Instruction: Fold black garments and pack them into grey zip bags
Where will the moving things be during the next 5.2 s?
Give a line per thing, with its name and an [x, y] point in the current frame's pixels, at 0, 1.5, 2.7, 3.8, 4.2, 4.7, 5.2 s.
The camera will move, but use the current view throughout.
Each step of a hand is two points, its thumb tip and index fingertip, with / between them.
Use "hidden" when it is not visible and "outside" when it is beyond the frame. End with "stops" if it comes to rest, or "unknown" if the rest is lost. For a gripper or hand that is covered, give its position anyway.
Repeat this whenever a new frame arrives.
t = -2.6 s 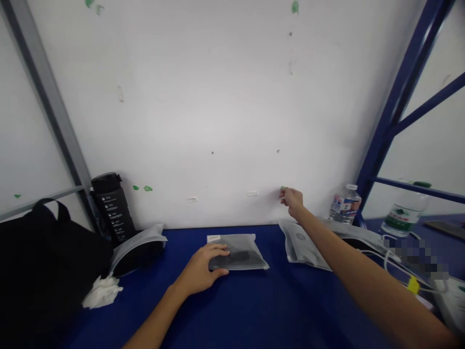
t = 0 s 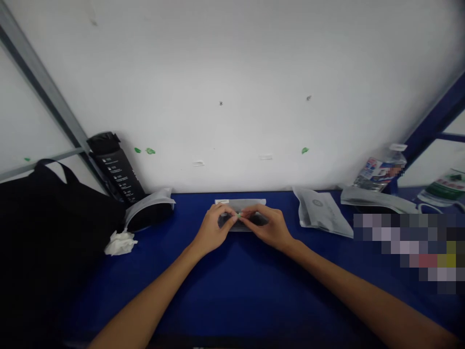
translucent grey zip bag: [240, 214] [240, 218] [240, 217] [235, 222] [231, 215] [232, 216] [238, 224]
left hand: [237, 215]/[237, 219] [225, 218]/[228, 215] [232, 221]/[231, 210] [232, 216]/[234, 218] [203, 206]/[207, 207] [232, 219]/[232, 221] [238, 229]/[241, 215]
right hand: [242, 218]/[241, 215] [249, 188]/[242, 186] [260, 226]/[260, 215] [250, 223]/[251, 227] [259, 215]/[264, 219] [249, 221]/[253, 225] [246, 218]/[252, 223]

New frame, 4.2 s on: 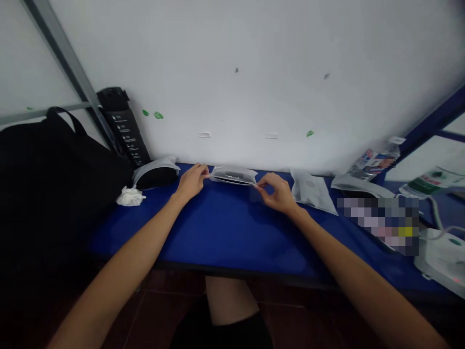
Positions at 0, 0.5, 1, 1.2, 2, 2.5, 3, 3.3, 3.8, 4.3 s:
translucent grey zip bag: [234, 175] [235, 177] [240, 181] [240, 190] [255, 216] [285, 219] [332, 223] stops
black garment: hidden hidden [238, 193] [238, 203] [214, 170] [220, 183] [233, 179] [237, 191] [222, 190] [233, 206]
left hand: [205, 174]/[209, 176] [231, 188]/[231, 189] [236, 197]/[240, 185] [233, 200]/[243, 190] [211, 166]/[210, 164] [215, 169]/[214, 176] [229, 174]/[226, 180] [215, 182]/[204, 169] [191, 176]/[202, 165] [236, 195]/[224, 217]
right hand: [256, 185]/[259, 189] [246, 190]/[249, 193] [245, 185]/[249, 190] [246, 186]/[240, 183] [255, 228]/[245, 211] unknown

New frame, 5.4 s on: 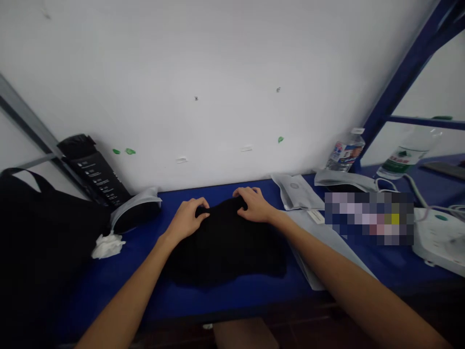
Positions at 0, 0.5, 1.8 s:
black garment: [225, 244] [223, 227] [215, 218]
left hand: [207, 213]/[209, 210] [212, 217]/[214, 217] [190, 228]/[173, 224]
right hand: [243, 208]/[234, 197] [244, 209]/[237, 204] [217, 233]/[203, 224]

